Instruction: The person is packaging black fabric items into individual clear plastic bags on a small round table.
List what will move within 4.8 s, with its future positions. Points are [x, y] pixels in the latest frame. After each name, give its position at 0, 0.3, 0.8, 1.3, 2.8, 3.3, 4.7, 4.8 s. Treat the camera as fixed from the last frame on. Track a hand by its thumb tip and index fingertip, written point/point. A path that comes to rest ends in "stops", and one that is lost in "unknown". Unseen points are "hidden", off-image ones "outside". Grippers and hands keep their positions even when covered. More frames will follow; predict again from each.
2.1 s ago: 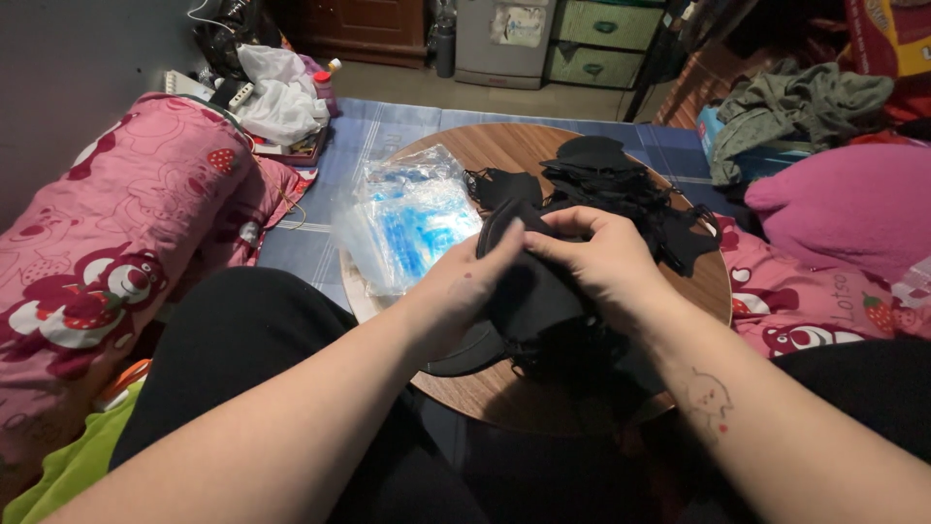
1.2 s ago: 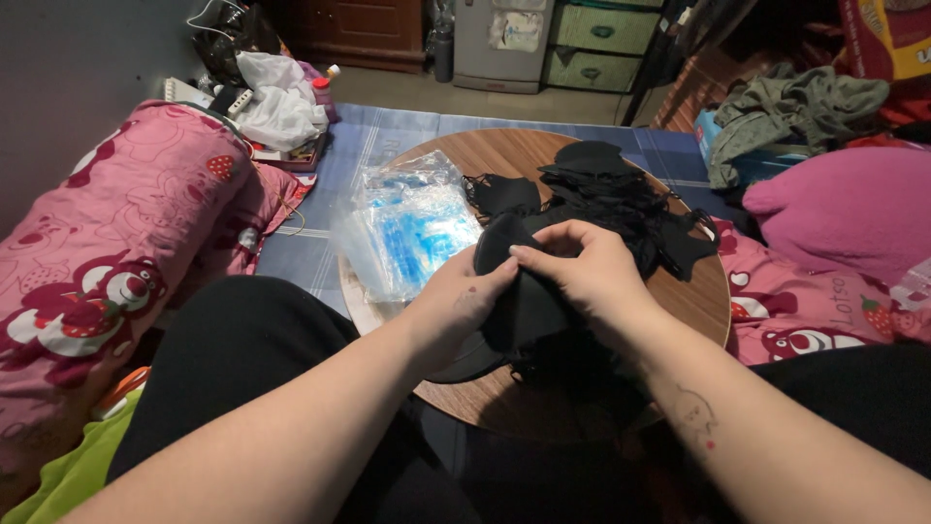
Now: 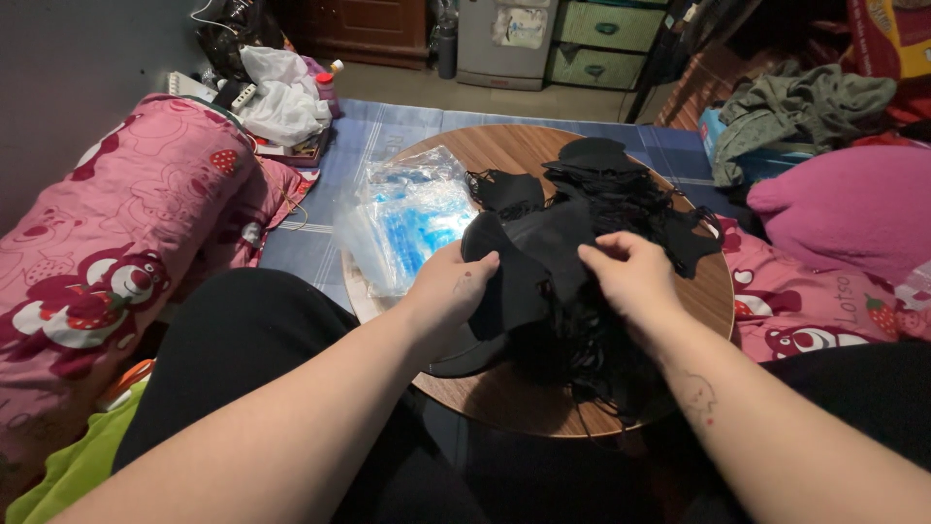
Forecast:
stack of black fabric masks: [505, 281] [504, 280] [496, 299] [507, 293] [518, 278] [518, 279] [505, 273] [505, 272]
black fabric mask: [557, 245] [580, 208] [515, 248] [527, 267] hidden hidden hidden hidden
left hand: [508, 248]/[505, 257] [508, 247]/[505, 257] [529, 242]/[533, 251] [519, 225]/[533, 251] [533, 233]/[525, 243] [527, 233]/[526, 247] [494, 233]/[494, 247] [498, 234]/[496, 247]
right hand: [576, 251]/[594, 245] [617, 199]/[631, 190] [532, 231]/[541, 207] [521, 243]/[531, 219] [523, 249]/[538, 224] [542, 245]/[548, 244] [577, 285]/[598, 264] [578, 279]/[600, 259]

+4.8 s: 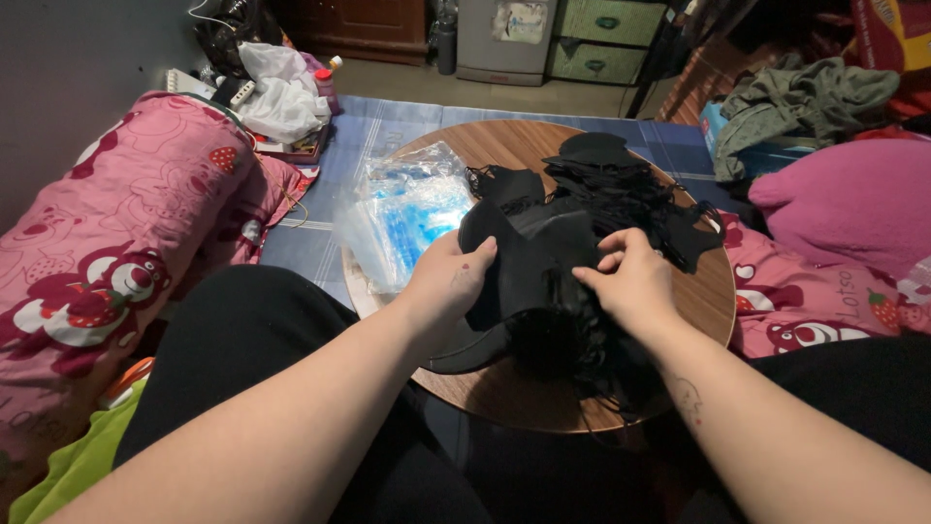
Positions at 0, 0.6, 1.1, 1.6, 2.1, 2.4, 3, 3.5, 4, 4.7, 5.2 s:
black fabric mask: [561, 247] [562, 245] [569, 255] [578, 251] [591, 215] [568, 209] [533, 263] hidden hidden hidden hidden
left hand: [500, 230]/[498, 244] [498, 232]/[495, 245] [498, 233]/[496, 248] [495, 235]/[492, 249] [491, 236]/[491, 251] [512, 233]/[514, 249] [504, 197]/[530, 243] [565, 218]/[540, 246] [559, 225]/[534, 240] [558, 232]/[541, 245] [510, 231]/[505, 242]
right hand: [580, 276]/[602, 255] [589, 255]/[602, 250] [593, 261]/[609, 253] [598, 260]/[612, 260] [620, 199]/[635, 202] [595, 182]/[610, 171] [529, 242]/[543, 210] [525, 241]/[539, 215] [527, 241]/[540, 214] [521, 242]/[531, 224] [571, 223]/[574, 234]

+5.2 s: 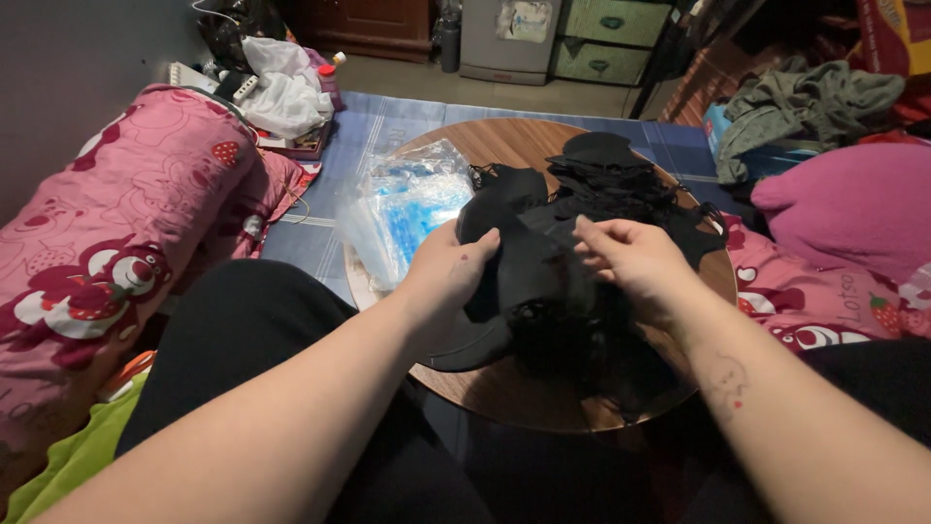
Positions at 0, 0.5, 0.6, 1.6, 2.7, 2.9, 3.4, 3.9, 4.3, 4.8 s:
stack of black fabric masks: [509, 261] [517, 275] [518, 274] [505, 291] [514, 264] [515, 264] [518, 265] [508, 255] [504, 269] [502, 272]
black fabric mask: hidden [576, 248] [570, 242] [526, 230] [523, 260] [523, 260] hidden hidden hidden hidden
left hand: [512, 228]/[507, 240] [519, 237]/[503, 249] [517, 238]/[502, 251] [537, 231]/[529, 240] [457, 184]/[504, 230] [461, 185]/[506, 234] [531, 223]/[520, 236] [513, 227]/[505, 233] [490, 240]/[480, 243] [490, 245]/[480, 250]
right hand: [573, 222]/[576, 233] [576, 277]/[605, 233] [577, 271]/[606, 235] [532, 214]/[535, 210] [523, 246]/[531, 222] [525, 246]/[533, 222] [523, 249]/[535, 224] [557, 245]/[563, 230] [571, 268]/[592, 251] [576, 266]/[590, 248]

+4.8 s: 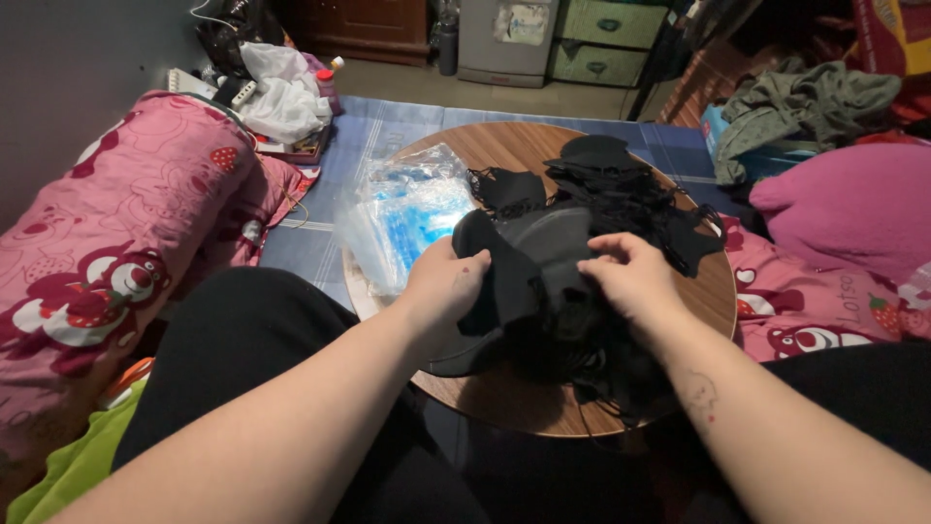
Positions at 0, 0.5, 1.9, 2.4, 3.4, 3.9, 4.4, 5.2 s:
stack of black fabric masks: [502, 277] [502, 278] [500, 277] [499, 275] [509, 283] [519, 280] [521, 283] [512, 270]
black fabric mask: [560, 250] [572, 266] [571, 267] [569, 266] [530, 266] hidden hidden hidden
left hand: [490, 250]/[480, 254] [487, 252]/[477, 258] [485, 252]/[476, 256] [482, 250]/[476, 253] [508, 196]/[523, 236] [553, 214]/[532, 245] [533, 226]/[523, 242] [510, 228]/[502, 246]
right hand: [576, 270]/[590, 251] [591, 268]/[611, 259] [580, 281]/[612, 247] [579, 277]/[600, 250] [526, 237]/[538, 223] [516, 247]/[531, 237] [517, 250]/[531, 246] [580, 280]/[603, 256]

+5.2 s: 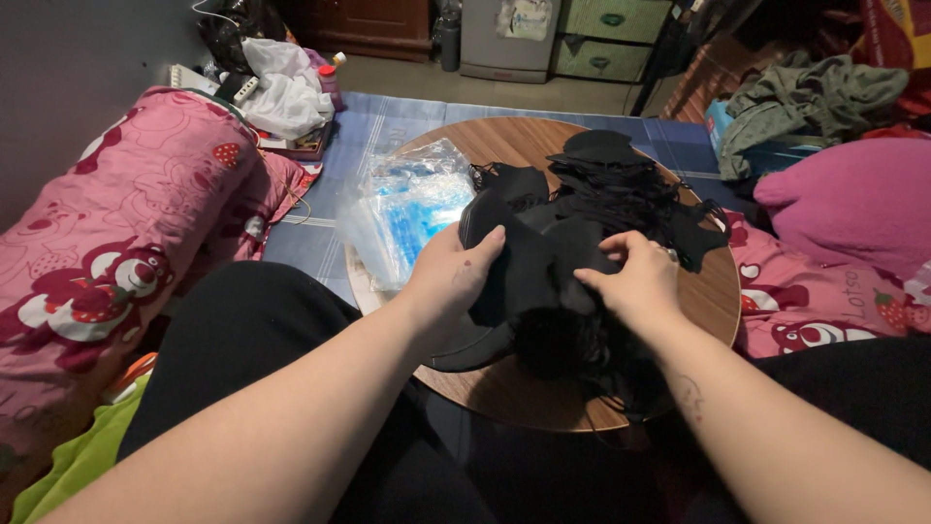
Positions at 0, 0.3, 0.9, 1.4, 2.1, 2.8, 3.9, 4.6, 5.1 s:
stack of black fabric masks: [514, 265] [514, 265] [511, 261] [506, 269] [516, 265] [528, 278] [543, 269] stops
black fabric mask: [576, 253] [575, 251] [586, 193] [520, 253] hidden hidden hidden hidden hidden
left hand: [512, 223]/[503, 242] [506, 224]/[498, 243] [508, 228]/[500, 249] [474, 173]/[508, 231] [541, 222]/[517, 237] [567, 245]/[542, 251] [404, 255]/[396, 261] [421, 256]/[416, 264] [427, 267]/[420, 267]
right hand: [582, 276]/[605, 251] [581, 275]/[604, 248] [605, 185]/[610, 177] [539, 235]/[549, 212] [531, 238]/[542, 220] [529, 252]/[532, 262] [552, 248]/[560, 254] [550, 255]/[558, 262] [552, 257]/[558, 265]

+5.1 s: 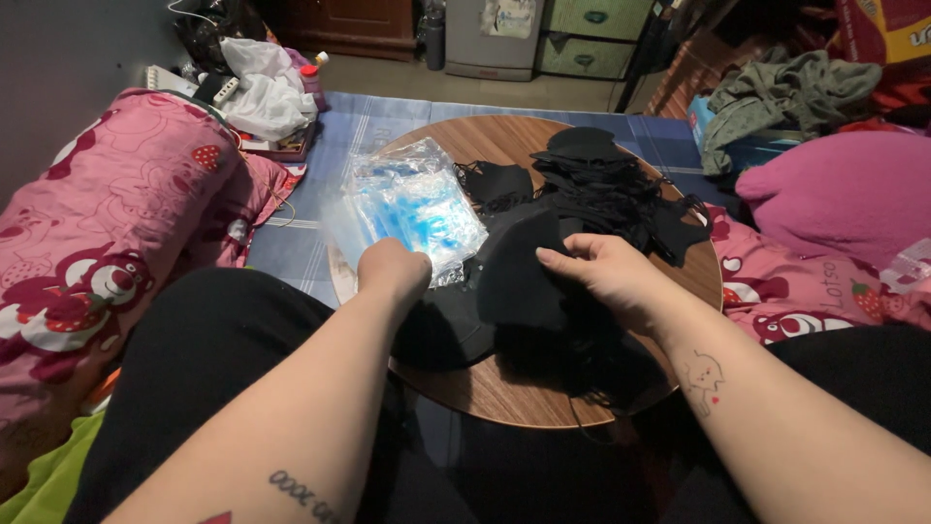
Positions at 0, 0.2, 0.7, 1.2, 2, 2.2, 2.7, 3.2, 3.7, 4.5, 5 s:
stack of black fabric masks: [525, 274] [524, 273] [521, 274] [540, 270] [541, 272] [544, 264] [563, 260] [540, 286] [537, 294] [532, 308] [533, 320]
clear plastic bag: [406, 221] [406, 221] [407, 224] [480, 229] [454, 265] [454, 259] [464, 253] [470, 271] [472, 270] [469, 277] [467, 286]
left hand: [412, 268]/[405, 267] [419, 262]/[401, 234] [433, 233]/[423, 225] [456, 220]/[481, 202] [473, 174]/[464, 197] [464, 182]/[445, 175] [464, 224]/[450, 169] [476, 242]/[475, 200] [478, 241]/[469, 199] [449, 230]/[448, 225] [447, 237]/[440, 237]
right hand: [535, 255]/[541, 263] [535, 257]/[541, 265] [531, 257]/[538, 260] [549, 231]/[542, 225] [550, 231]/[531, 224] [558, 223]/[537, 217] [569, 211]/[539, 223] [535, 252]/[529, 247] [525, 258]/[536, 258] [518, 280]/[534, 276] [516, 306]/[530, 300]

